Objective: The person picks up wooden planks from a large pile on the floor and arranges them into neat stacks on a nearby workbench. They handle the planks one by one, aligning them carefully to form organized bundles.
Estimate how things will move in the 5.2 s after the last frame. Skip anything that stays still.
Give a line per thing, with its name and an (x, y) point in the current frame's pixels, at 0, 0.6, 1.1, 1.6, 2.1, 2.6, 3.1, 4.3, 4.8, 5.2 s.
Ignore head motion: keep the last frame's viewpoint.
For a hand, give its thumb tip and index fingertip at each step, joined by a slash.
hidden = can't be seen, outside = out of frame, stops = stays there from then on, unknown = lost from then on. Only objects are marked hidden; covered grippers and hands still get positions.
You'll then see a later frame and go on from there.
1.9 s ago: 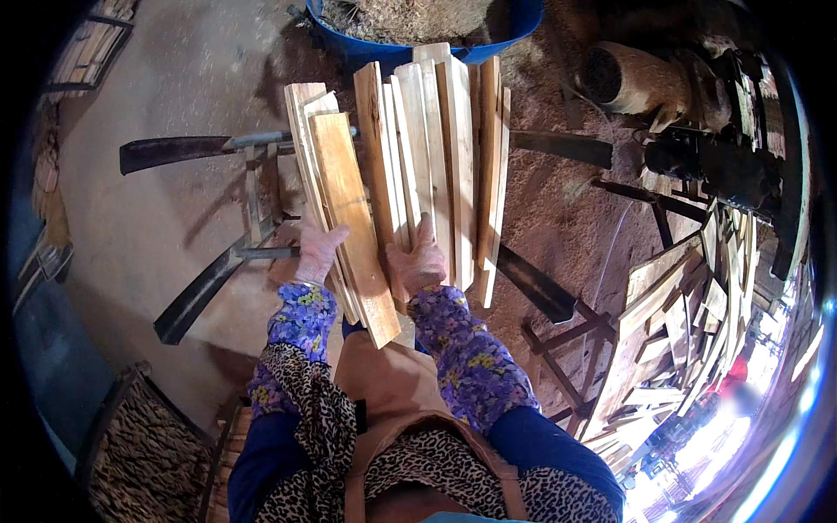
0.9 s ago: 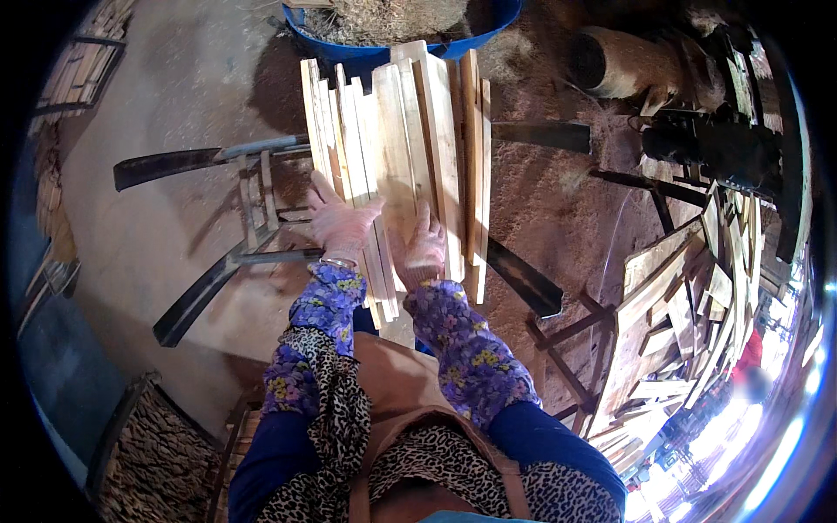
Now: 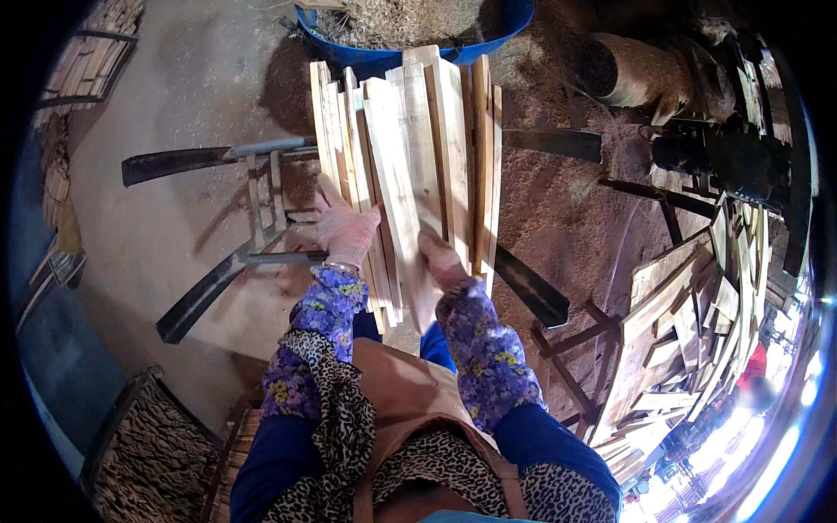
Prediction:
wide pale wooden plank: (422, 150) (415, 165) (424, 176) (427, 175) (398, 182) (398, 182) (398, 182) hidden hidden hidden
small bunch of brownish planks: (484, 173) (484, 173) (484, 173) (484, 173) (450, 184) (457, 187) (419, 196) (427, 190) hidden hidden
bundle of wooden slats: (348, 183) (356, 187) (358, 186) (363, 185) (366, 187) (365, 189) (365, 186) (385, 191) (437, 191) (445, 187)
left hand: (374, 208)/(314, 178) (396, 211)/(336, 178) (403, 203)/(336, 178) (406, 203)/(337, 174) (409, 203)/(340, 175) (409, 201)/(339, 175) (399, 196)/(338, 174) (370, 202)/(317, 183) (411, 210)/(388, 185) (413, 202)/(411, 195)
right hand: (416, 236)/(415, 224) (406, 230)/(445, 201) (417, 205)/(431, 197) (412, 204)/(413, 189) (442, 212)/(449, 192) (472, 202)/(511, 186) (427, 214)/(450, 201) (448, 182)/(435, 179) (449, 231)/(474, 214) (441, 263)/(458, 231)

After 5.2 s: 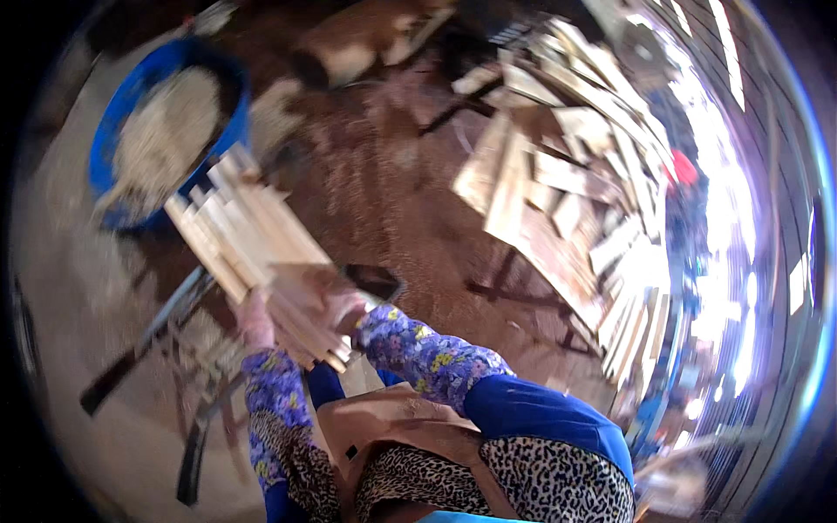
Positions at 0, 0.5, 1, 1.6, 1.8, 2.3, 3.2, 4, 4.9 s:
long yellowish wooden plank: (510, 186) (510, 186) (514, 156) (481, 202) (483, 199) (424, 243) (227, 279) (212, 281) (212, 281)
tan wooden plank: hidden hidden hidden hidden hidden hidden hidden (578, 203) (535, 256)
left hand: (261, 286)/(260, 281) (359, 336)/(329, 314) (496, 226)/(480, 185) (477, 308)/(454, 271) (469, 316)/(445, 268) (367, 354)/(342, 336) (246, 306)/(244, 309) (263, 355)/(244, 348) (524, 243)/(513, 235)
right hand: (311, 313)/(304, 281) (505, 282)/(515, 262) (524, 195)/(548, 186) (512, 182)/(546, 174) (524, 180)/(550, 172) (540, 219)/(553, 206) (557, 236)/(570, 204) (587, 266)/(589, 235) (573, 306)/(550, 299)

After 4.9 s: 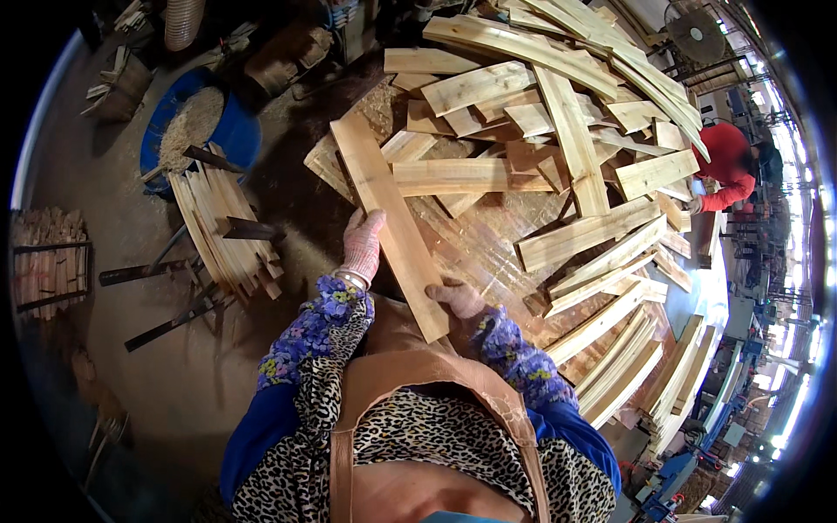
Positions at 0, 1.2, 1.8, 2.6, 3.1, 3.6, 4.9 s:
tan wooden plank: (391, 225) (656, 354) (658, 359) (665, 365) stops
pinkish pale wooden plank: (604, 284) (604, 284) (601, 261) (609, 292) (631, 334) outside hidden
left hand: (377, 210)/(378, 203) (569, 347)/(574, 339) (537, 284)/(543, 255) (561, 309)/(558, 311) (573, 348)/(580, 347) (577, 415)/(585, 410) (552, 467)/(562, 465)
right hand: (430, 289)/(417, 279) (632, 378)/(626, 374) (643, 390)/(652, 393) (608, 338)/(605, 326) (596, 358)/(591, 353) outside outside

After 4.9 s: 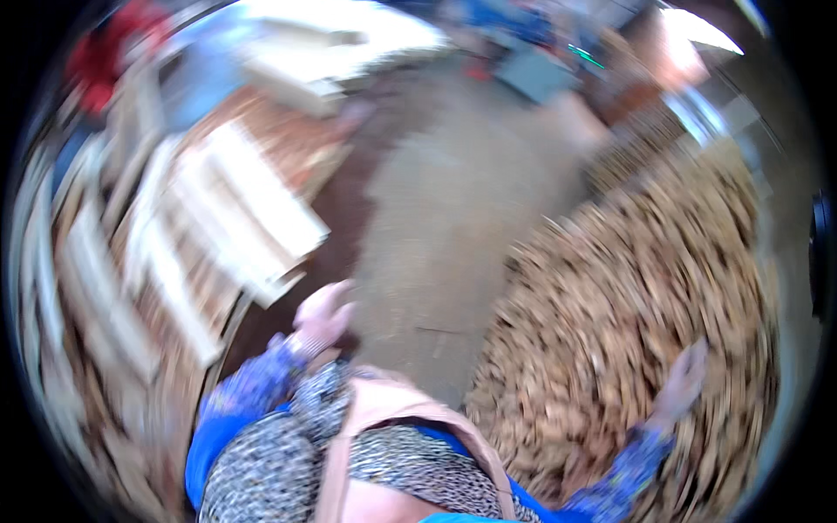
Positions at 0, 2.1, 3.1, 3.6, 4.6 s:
pale knotted wooden plank: (180, 290) (665, 154) hidden hidden hidden
cream knotted wooden plank: (111, 294) (111, 294) (111, 294) (72, 320) (141, 286)
light brown wooden plank: (82, 372) (82, 372) (82, 372) (82, 372) (87, 341)
bundle of pale wooden planks: (249, 209) (249, 209) (193, 238) (196, 238) (168, 246)
left hand: (353, 299)/(351, 277) (190, 241)/(177, 228) (230, 283)/(206, 292) (142, 370)/(114, 370) (140, 387)/(119, 388)
right hand: (689, 370)/(696, 355) (650, 192)/(648, 185) (226, 244)/(244, 238) (225, 227)/(230, 220) (198, 250)/(195, 228)

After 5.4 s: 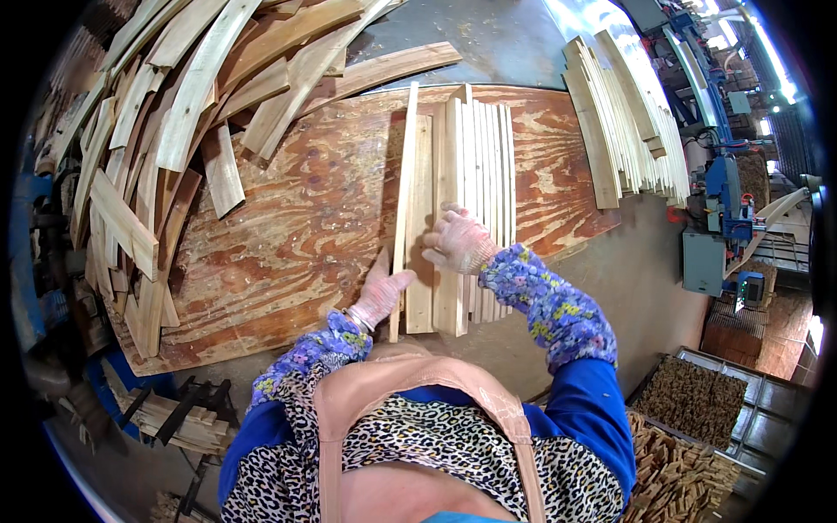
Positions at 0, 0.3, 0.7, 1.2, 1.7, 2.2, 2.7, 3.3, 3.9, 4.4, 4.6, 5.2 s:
cream knotted wooden plank: (421, 222) (432, 198) (539, 230) (525, 216) (505, 200) hidden hidden hidden hidden hidden hidden hidden
light brown wooden plank: (403, 209) (411, 215) (433, 223) (434, 221) (435, 220) hidden hidden hidden hidden hidden hidden hidden
bundle of pale wooden planks: (481, 209) (481, 209) (481, 209) (481, 209) (465, 220) (470, 213) (588, 84) (465, 208) (469, 202) (473, 181) (469, 183) (485, 154)
left hand: (411, 274)/(401, 239) (432, 270)/(410, 237) (437, 252)/(422, 225) (410, 213)/(420, 210) (437, 229)/(410, 203) (435, 199)/(428, 190) (520, 69)/(498, 31) (427, 225)/(418, 205) (422, 178)/(395, 165) (424, 99)/(412, 77) (432, 83)/(427, 67) (467, 66)/(475, 60)
right hand: (425, 255)/(431, 225) (427, 225)/(458, 191) (546, 234)/(558, 211) (448, 206)/(461, 185) (503, 210)/(520, 212) (477, 194)/(486, 184) (572, 118)/(594, 100) (485, 246)/(495, 211) (507, 224)/(508, 213) (467, 106)/(473, 87) (438, 86)/(437, 75) (468, 59)/(462, 44)

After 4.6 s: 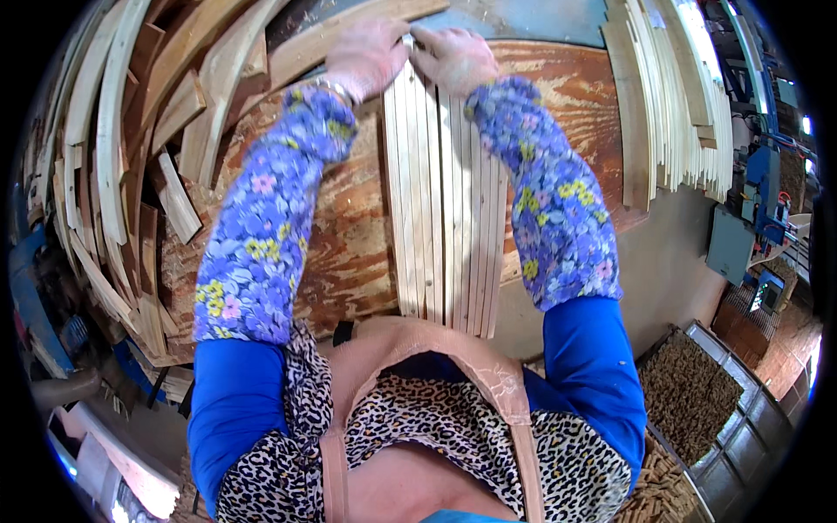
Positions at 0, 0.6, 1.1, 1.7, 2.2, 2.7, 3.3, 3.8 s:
bundle of pale wooden planks: (445, 196) (448, 191) (464, 208) (462, 213) (445, 192) (444, 175) (456, 150) (456, 150)
wide cream wooden plank: hidden hidden hidden (519, 207) (529, 206) (487, 200) (504, 187) (504, 187)
long pale wooden plank: hidden hidden hidden hidden (238, 58) (238, 58) (257, 88) (329, 211)
left hand: (405, 50)/(401, 25) (430, 39)/(450, 26) (455, 121)/(433, 89) (428, 213)/(411, 177) (426, 227)/(397, 188) (443, 248)/(408, 193) (269, 197)/(265, 185) (179, 169)/(138, 146)
right hand: (413, 54)/(416, 35) (434, 27)/(425, 2) (402, 246)/(465, 191) (512, 239)/(538, 204) (530, 257)/(539, 211) (484, 248)/(503, 213) (362, 200)/(393, 155) (349, 234)/(357, 207)

